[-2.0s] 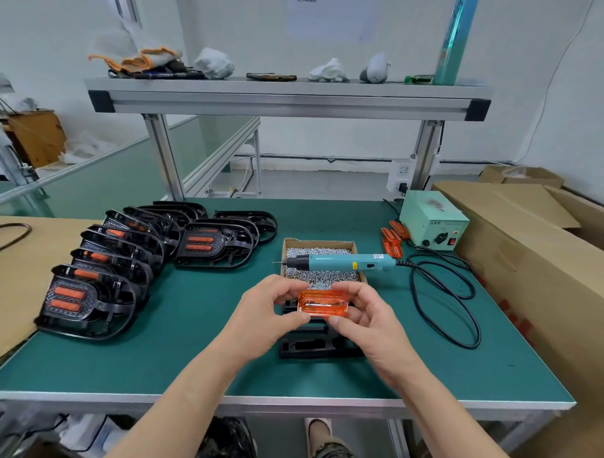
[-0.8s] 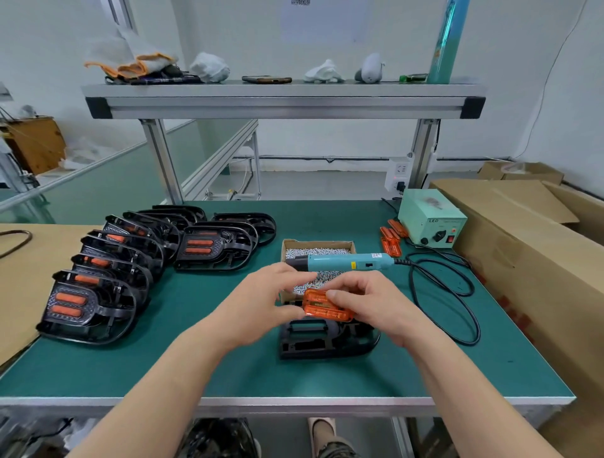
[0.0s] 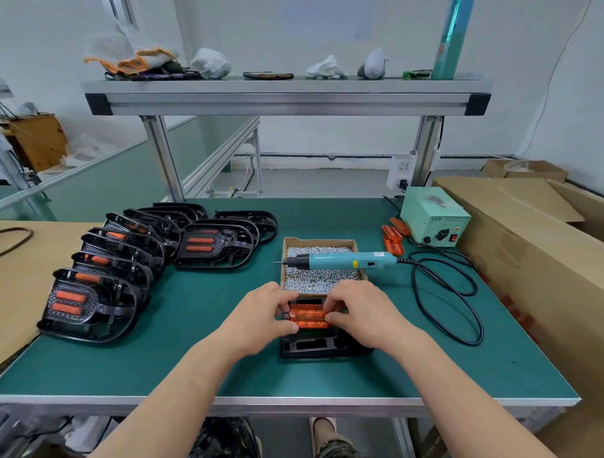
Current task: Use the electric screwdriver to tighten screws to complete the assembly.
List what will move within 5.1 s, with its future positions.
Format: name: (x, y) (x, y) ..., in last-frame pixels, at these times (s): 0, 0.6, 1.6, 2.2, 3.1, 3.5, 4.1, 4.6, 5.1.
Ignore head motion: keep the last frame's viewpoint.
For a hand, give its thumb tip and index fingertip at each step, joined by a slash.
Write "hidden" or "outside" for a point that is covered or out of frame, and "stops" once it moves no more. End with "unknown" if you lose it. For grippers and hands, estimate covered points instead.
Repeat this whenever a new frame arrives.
orange reflector insert: (308, 315) (309, 326) (315, 324) stops
teal electric screwdriver: (341, 261) (341, 261) (340, 260) (388, 235) (393, 243) (403, 247) (408, 269) (406, 273) (406, 274)
small silver screw: hidden hidden hidden hidden hidden (323, 281) (321, 316) (319, 320) (315, 320)
left hand: (298, 326)/(303, 295) (292, 321)/(295, 322) (318, 326)/(320, 337) (321, 324)/(320, 330) (319, 280)/(324, 282) (324, 285)/(320, 282) (324, 322)/(320, 318) (322, 324)/(316, 322) (318, 324)/(313, 323)
right hand: (323, 312)/(322, 313) (321, 318)/(320, 318) (333, 247)/(333, 258) (379, 212)/(384, 220) (385, 217)/(389, 224) (393, 221)/(396, 229) (400, 238)/(404, 250) stops

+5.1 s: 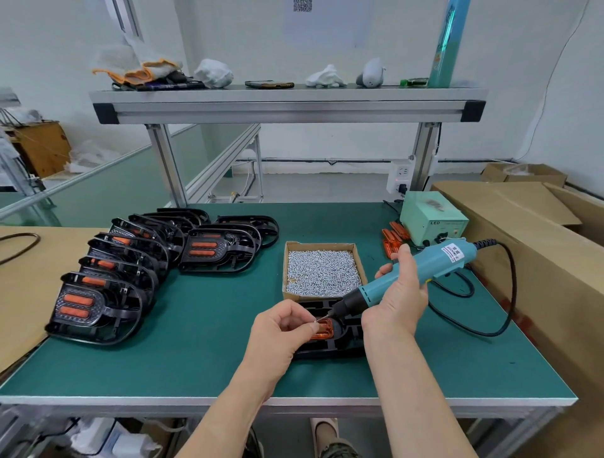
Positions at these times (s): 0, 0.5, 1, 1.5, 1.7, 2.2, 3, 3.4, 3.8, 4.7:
teal electric screwdriver: (404, 277) (401, 276) (388, 273) (386, 276) (383, 276) (384, 271) (378, 244) (371, 246) (373, 246) (366, 245)
small silver screw: (316, 322) (320, 323) hidden hidden hidden (314, 321) (327, 315) hidden hidden hidden
left hand: (319, 326)/(314, 325) (316, 327)/(326, 298) (312, 343)/(330, 302) (309, 332)/(325, 288) (306, 331)/(323, 288) (310, 324)/(316, 288) (318, 336)/(321, 330) stops
right hand: (399, 244)/(401, 255) (392, 247)/(393, 257) (375, 246)/(377, 258) (373, 251)/(375, 262) (369, 251)/(370, 264) (372, 244)/(375, 257) (356, 224)/(363, 240) (347, 228)/(353, 240) (350, 229)/(356, 245) (343, 228)/(349, 242)

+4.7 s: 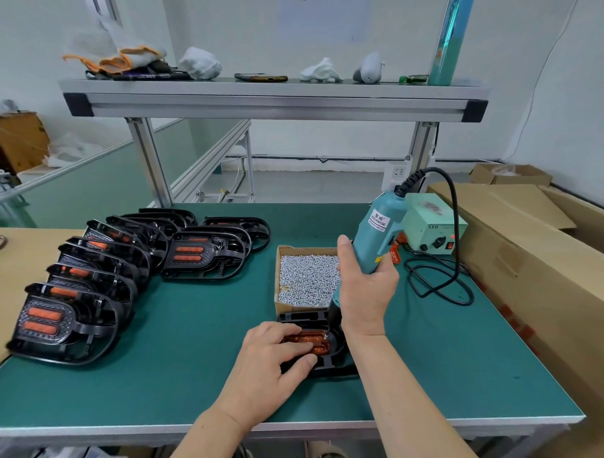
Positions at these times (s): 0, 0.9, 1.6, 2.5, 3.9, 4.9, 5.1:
teal electric screwdriver: (367, 255) (354, 253) (358, 256) (375, 265) (394, 286) (398, 286) (400, 282)
left hand: (313, 352)/(315, 344) (313, 353)/(315, 344) (314, 354)/(315, 344) (315, 354)/(317, 341) (309, 286)/(312, 274) (306, 304)/(309, 308) (299, 326)/(303, 334)
right hand: (342, 236)/(348, 252) (326, 243)/(336, 259) (330, 245)/(338, 254) (349, 245)/(351, 258) (409, 261)/(387, 268) (400, 259)/(392, 266) (398, 251)/(393, 260)

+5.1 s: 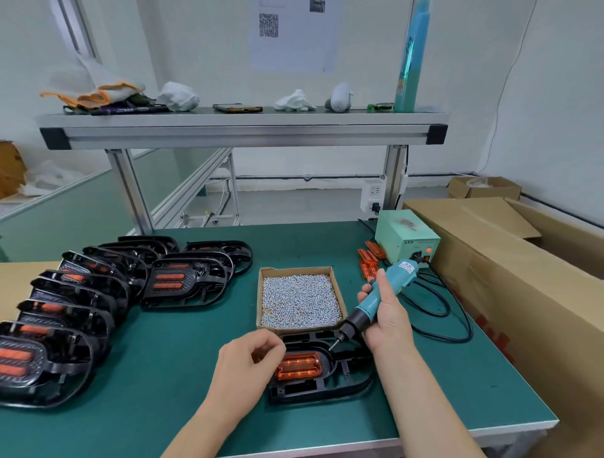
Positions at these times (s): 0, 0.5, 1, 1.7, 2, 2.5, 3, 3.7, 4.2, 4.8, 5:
teal electric screwdriver: (378, 298) (355, 307) (353, 307) (345, 304) (345, 305) (343, 308) (348, 306) (331, 280) (323, 274) (313, 276) (309, 276)
small silver screw: hidden (289, 357) (284, 356) (279, 359) (278, 360) (279, 361) (277, 363) (272, 359) (280, 360) hidden hidden
left hand: (281, 350)/(284, 357) (288, 364)/(289, 368) (279, 362)/(283, 369) (275, 363)/(276, 370) (274, 365)/(276, 368) (283, 361)/(278, 365) (285, 388)/(276, 348) (273, 382)/(277, 360) (274, 381)/(275, 352) stops
right hand: (375, 268)/(371, 277) (348, 276)/(351, 286) (345, 279)/(350, 286) (334, 279)/(340, 287) (335, 282)/(342, 286) (332, 284)/(338, 290) (337, 282)/(344, 285) (313, 259)/(322, 266) (301, 259)/(313, 269) (291, 265)/(303, 272) (286, 266)/(297, 274)

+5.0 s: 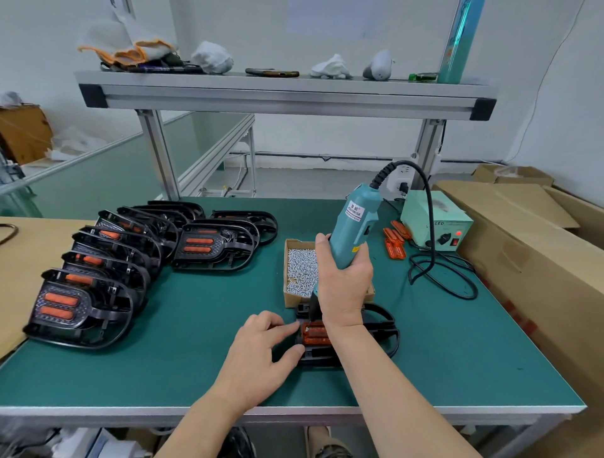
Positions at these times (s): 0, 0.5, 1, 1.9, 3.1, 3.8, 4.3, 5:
orange reflector insert: (317, 333) (317, 333) (317, 333) (317, 333) (317, 333) (317, 333) (325, 333) (304, 317)
black plastic pedal frame: (331, 341) (331, 341) (331, 341) (331, 341) (331, 341) (331, 341) (353, 336) (330, 311)
teal electric screwdriver: (345, 245) (336, 243) (336, 243) (370, 236) (339, 257) stops
left hand: (302, 342)/(302, 318) (302, 342)/(301, 318) (303, 342)/(303, 321) (303, 342)/(303, 320) (303, 342)/(303, 318) (296, 341)/(304, 320) (292, 351)/(303, 320) (262, 323)/(280, 309)
right hand: (321, 234)/(330, 243) (310, 237)/(321, 245) (309, 239)/(323, 247) (373, 206)/(364, 221) (334, 255)/(333, 254) (383, 291)/(372, 283) (387, 334)/(371, 303) (363, 322)/(362, 309)

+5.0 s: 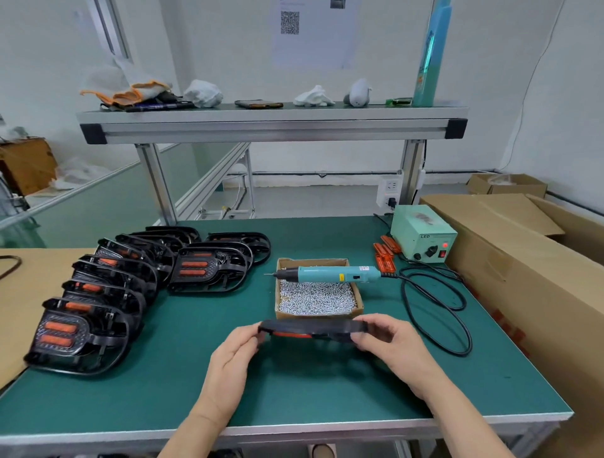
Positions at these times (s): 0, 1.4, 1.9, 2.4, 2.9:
orange reflector insert: (293, 334) (278, 302) (226, 285) (195, 271) (185, 277)
black plastic pedal frame: (314, 328) (297, 306) (245, 286) (212, 271) (202, 277)
left hand: (254, 342)/(271, 328) (283, 325)/(290, 344) (232, 314)/(241, 323) (198, 293)/(204, 297) (190, 295)/(196, 290)
right hand: (351, 337)/(350, 324) (339, 320)/(336, 329) (327, 325)/(324, 318) (327, 328)/(323, 326) (327, 328)/(321, 327)

